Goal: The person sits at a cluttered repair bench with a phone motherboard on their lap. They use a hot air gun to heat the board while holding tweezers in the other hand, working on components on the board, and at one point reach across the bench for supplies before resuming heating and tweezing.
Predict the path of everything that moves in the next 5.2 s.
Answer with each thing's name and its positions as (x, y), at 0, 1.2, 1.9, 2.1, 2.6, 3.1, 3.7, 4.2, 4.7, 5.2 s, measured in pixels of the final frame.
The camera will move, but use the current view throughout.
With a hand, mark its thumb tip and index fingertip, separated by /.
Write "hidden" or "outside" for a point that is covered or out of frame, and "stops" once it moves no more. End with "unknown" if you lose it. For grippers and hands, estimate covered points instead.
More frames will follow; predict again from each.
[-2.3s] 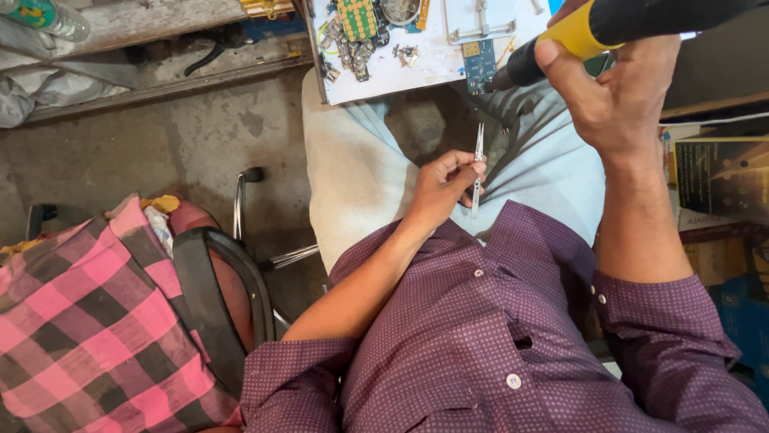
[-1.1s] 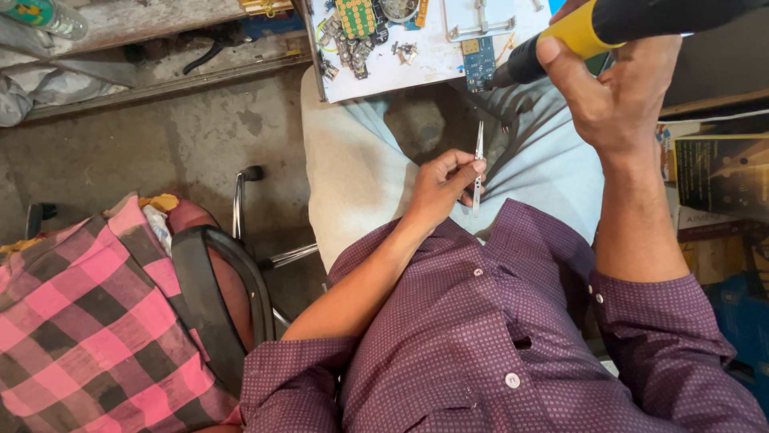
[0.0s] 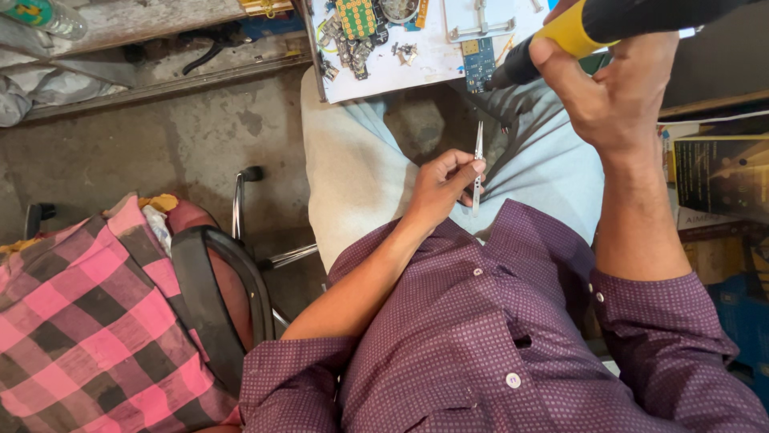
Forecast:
black and yellow hot air gun: (573, 29) (586, 27) (577, 28) (576, 26) (587, 25) (589, 25) (590, 25) (587, 26) (587, 23) (575, 29)
right hand: (547, 54)/(566, 31) (557, 53)/(581, 28) (549, 44)/(577, 26) (553, 49)/(578, 24) (561, 50)/(593, 28) (562, 50)/(596, 24) (565, 48)/(595, 24) (563, 53)/(593, 26) (561, 50)/(585, 30) (548, 49)/(586, 23)

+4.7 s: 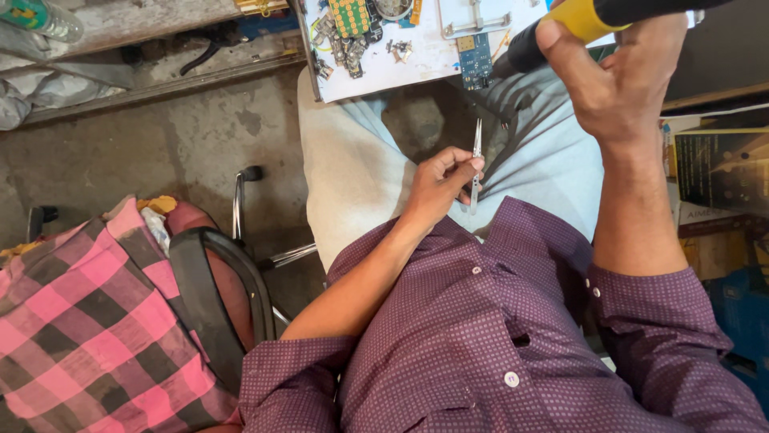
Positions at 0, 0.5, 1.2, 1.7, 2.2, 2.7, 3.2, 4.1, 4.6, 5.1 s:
black and yellow hot air gun: (582, 17) (569, 23) (572, 20) (592, 20) (602, 21) (599, 26) (593, 29) stops
metal tweezers: (476, 165) (476, 165) (476, 165) (487, 159) (493, 143) (493, 139) stops
left hand: (477, 163)/(481, 163) (478, 163)/(481, 162) (478, 163)/(481, 162) (488, 157)/(490, 159) (496, 140)/(497, 141) (494, 135)/(495, 139) stops
right hand: (555, 45)/(579, 24) (542, 44)/(580, 17) (547, 46)/(572, 22) (561, 45)/(608, 11) (574, 47)/(627, 12) (571, 48)/(620, 23) (567, 51)/(609, 22) (570, 53)/(620, 22) stops

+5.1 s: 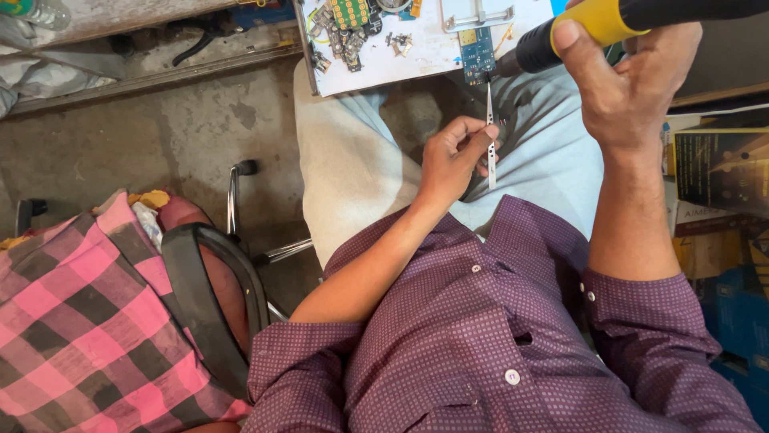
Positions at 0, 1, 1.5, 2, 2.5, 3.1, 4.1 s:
black and yellow hot air gun: (597, 20) (596, 21) (603, 19) (622, 19) (619, 33) (612, 38) (612, 40)
metal tweezers: (491, 132) (491, 132) (491, 136) (457, 140) (475, 133) (474, 120) (478, 118)
left hand: (492, 130)/(494, 132) (493, 129)/(495, 132) (494, 134)/(496, 136) (454, 153)/(452, 143) (476, 145)/(463, 141) (482, 130)/(464, 137) (488, 125)/(469, 132)
right hand: (569, 45)/(621, 18) (568, 43)/(623, 15) (573, 43)/(621, 10) (589, 40)/(637, 7) (582, 50)/(630, 18) (574, 47)/(609, 26) (573, 54)/(603, 29)

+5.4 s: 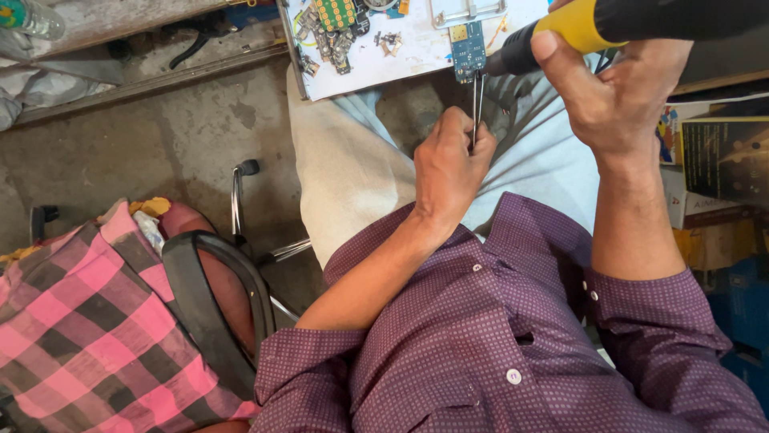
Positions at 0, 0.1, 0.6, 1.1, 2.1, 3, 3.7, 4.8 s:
black and yellow hot air gun: (578, 25) (578, 25) (573, 32) (570, 30) (558, 17) (597, 113) outside (468, 124)
metal tweezers: (476, 115) (477, 115) (477, 119) (476, 120) (476, 118) (516, 124) hidden (399, 125)
left hand: (484, 127)/(467, 133) (484, 128)/(467, 134) (484, 130)/(467, 135) (484, 131)/(467, 137) (483, 129)/(466, 137) (551, 138)/(518, 137) (736, 33)/(644, 16) (401, 130)/(408, 115)
right hand: (548, 55)/(582, 26) (551, 58)/(583, 27) (545, 58)/(581, 29) (541, 56)/(581, 28) (541, 49)/(574, 17) (562, 122)/(622, 103) (573, 184)/(616, 166) (446, 131)/(455, 122)

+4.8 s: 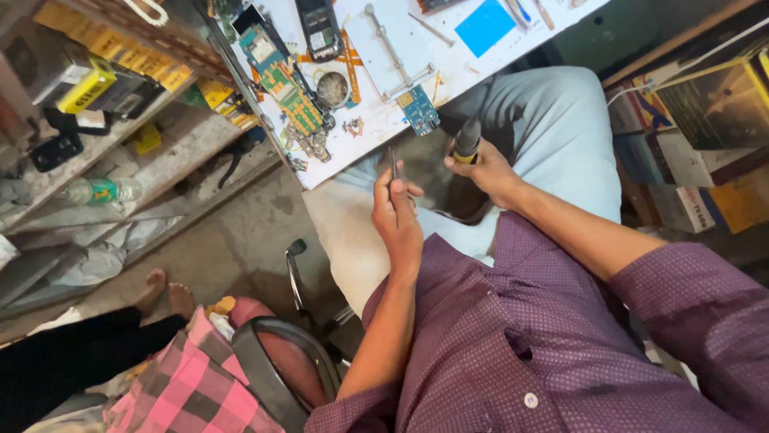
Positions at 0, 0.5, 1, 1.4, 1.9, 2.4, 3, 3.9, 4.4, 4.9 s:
black and yellow hot air gun: (465, 150) (439, 137) (438, 137) (435, 140) (433, 138) (435, 134) (433, 134) (429, 138) stops
metal tweezers: (395, 176) (403, 174) (415, 181) (441, 203) (444, 195) (451, 192) (450, 184) stops
left hand: (397, 181)/(401, 165) (404, 180)/(410, 167) (415, 186)/(423, 177) (438, 197)/(447, 196) (440, 193)/(450, 184) (447, 188)/(458, 184) stops
right hand: (447, 163)/(453, 153) (430, 150)/(431, 131) (426, 153)/(428, 130) (424, 155)/(423, 134) (423, 153)/(421, 130) (423, 150)/(426, 128) (421, 150)/(422, 128) (417, 156)/(419, 129) stops

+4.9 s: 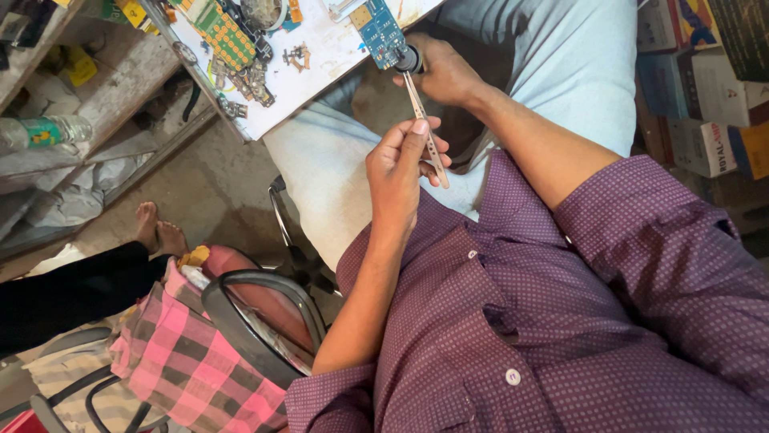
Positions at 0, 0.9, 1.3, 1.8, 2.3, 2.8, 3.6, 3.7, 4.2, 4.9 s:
metal tweezers: (425, 127) (431, 126) (430, 126) (432, 125) (433, 126) (438, 120) (440, 118) (440, 117) (440, 121) (439, 124)
left hand: (419, 125)/(435, 122) (424, 124)/(442, 122) (424, 123)/(442, 121) (425, 123)/(443, 121) (426, 122)/(444, 122) (431, 118)/(448, 117) stops
right hand: (395, 83)/(398, 49) (401, 82)/(402, 44) (401, 81)/(403, 46) (401, 82)/(404, 47) (403, 83)/(405, 49) (406, 78)/(407, 50) stops

